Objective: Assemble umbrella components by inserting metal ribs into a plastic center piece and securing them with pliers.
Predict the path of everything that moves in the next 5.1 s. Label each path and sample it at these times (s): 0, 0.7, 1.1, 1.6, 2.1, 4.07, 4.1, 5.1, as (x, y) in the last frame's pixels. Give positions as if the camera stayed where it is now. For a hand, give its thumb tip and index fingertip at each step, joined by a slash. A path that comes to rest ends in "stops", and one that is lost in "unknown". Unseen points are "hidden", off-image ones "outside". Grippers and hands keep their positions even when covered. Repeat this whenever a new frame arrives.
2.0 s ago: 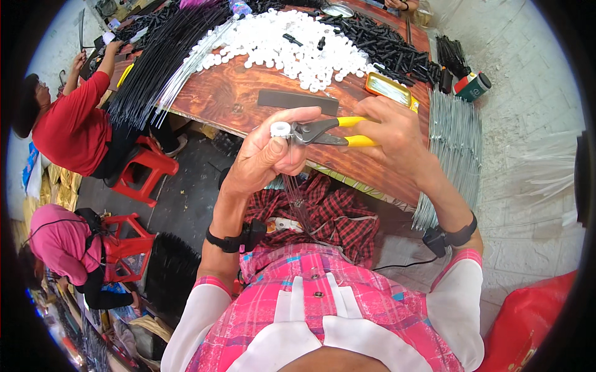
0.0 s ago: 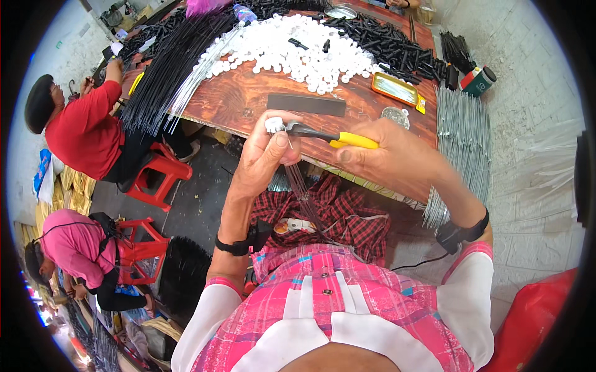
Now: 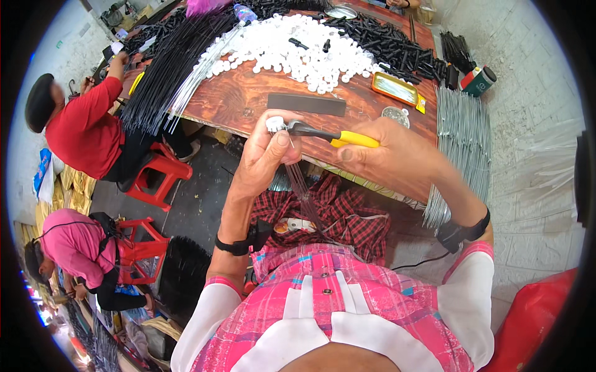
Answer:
yellow-handled pliers: (335, 138) (338, 140) (338, 139) (338, 140) (338, 136) (340, 157) (339, 158) (339, 172)
right hand: (339, 156)/(355, 167) (345, 153)/(351, 169) (348, 151)/(355, 164) (347, 147)/(350, 165) (344, 147)/(361, 165) (354, 168)/(361, 162) (355, 164)/(360, 172) (363, 159)/(353, 211)

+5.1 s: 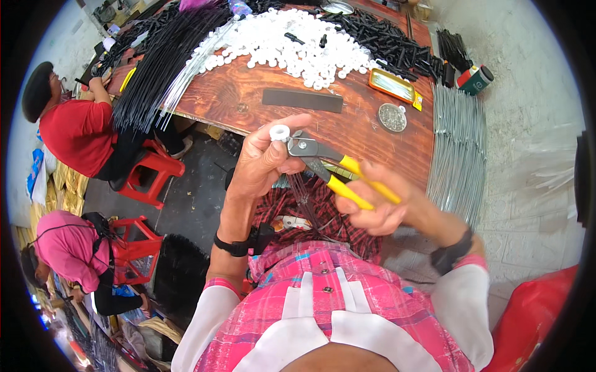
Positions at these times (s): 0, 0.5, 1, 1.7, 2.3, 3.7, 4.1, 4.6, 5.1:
yellow-handled pliers: (337, 171) (324, 168) (329, 153) (334, 134) (337, 138) (350, 158) (343, 135) stops
left hand: (278, 143)/(305, 119) (272, 137)/(298, 120) (274, 132)/(294, 114) (274, 127)/(295, 105) (274, 129)/(296, 107) (269, 118)/(293, 100) (276, 114)/(299, 94) (284, 116)/(304, 97) (279, 119)/(302, 99)
right hand: (362, 158)/(352, 210) (338, 154)/(331, 201) (345, 182)/(326, 178) (348, 152)/(335, 130) (351, 156)/(352, 138) (355, 173)/(356, 174) (353, 152)/(353, 147) (354, 151)/(342, 146) (347, 150)/(344, 157)

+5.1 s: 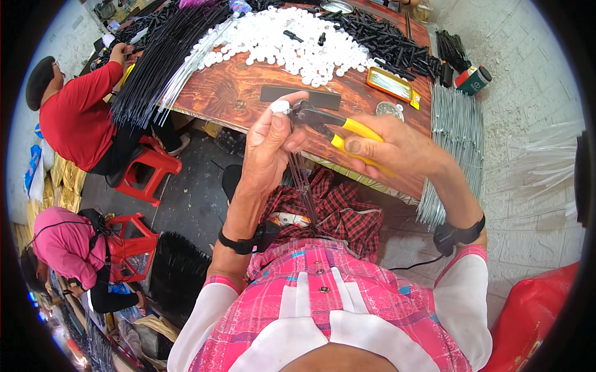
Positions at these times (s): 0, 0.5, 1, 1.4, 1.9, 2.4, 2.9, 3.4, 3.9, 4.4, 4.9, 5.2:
yellow-handled pliers: (341, 132) (320, 179) (339, 153) (340, 146) (338, 145) (320, 157) (300, 180) (355, 136) (351, 126) (356, 130) (353, 118) (367, 143)
metal umbrella rib bundle with white plastic hub: (297, 167) (291, 177) (291, 170) (296, 169) (296, 171) (290, 170) (286, 175) (296, 169) (299, 171) (304, 173) (292, 162) (287, 158)
left hand: (280, 113)/(302, 95) (264, 130)/(297, 113) (267, 119)/(296, 98) (278, 119)/(303, 96) (273, 121)/(301, 98) (260, 120)/(290, 101) (253, 130)/(288, 110) (267, 112)/(302, 94) (276, 119)/(307, 109) (290, 121)/(316, 113) (272, 104)/(277, 86) (268, 119)/(285, 119)
right hand: (347, 145)/(343, 152) (340, 172)/(316, 206) (341, 166)/(329, 177) (348, 157)/(339, 161) (351, 155)/(333, 166) (329, 154)/(313, 185) (316, 172)/(297, 209) (356, 146)/(359, 160) (361, 141)/(370, 145) (364, 150)/(368, 141) (350, 136)/(352, 141) (367, 157)/(377, 142)

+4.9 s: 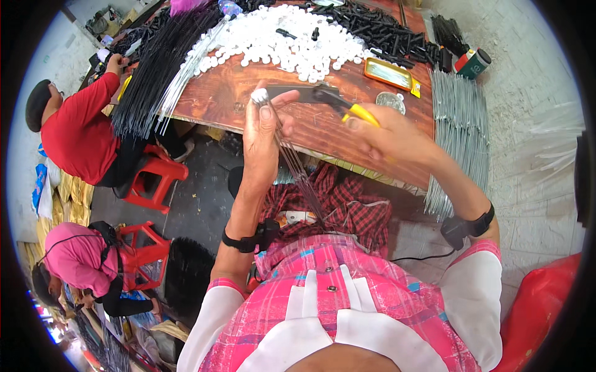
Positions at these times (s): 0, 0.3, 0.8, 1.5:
yellow-handled pliers: (350, 110) (368, 135) stops
metal umbrella rib bundle with white plastic hub: (292, 160) (286, 156) (249, 171) (301, 163)
left hand: (265, 103)/(270, 84) (264, 119)/(281, 117) (172, 110)/(183, 107) (188, 129)/(189, 129)
right hand: (348, 128)/(352, 134) (370, 149)/(379, 132) (333, 215)/(324, 199) (342, 210)/(339, 162)

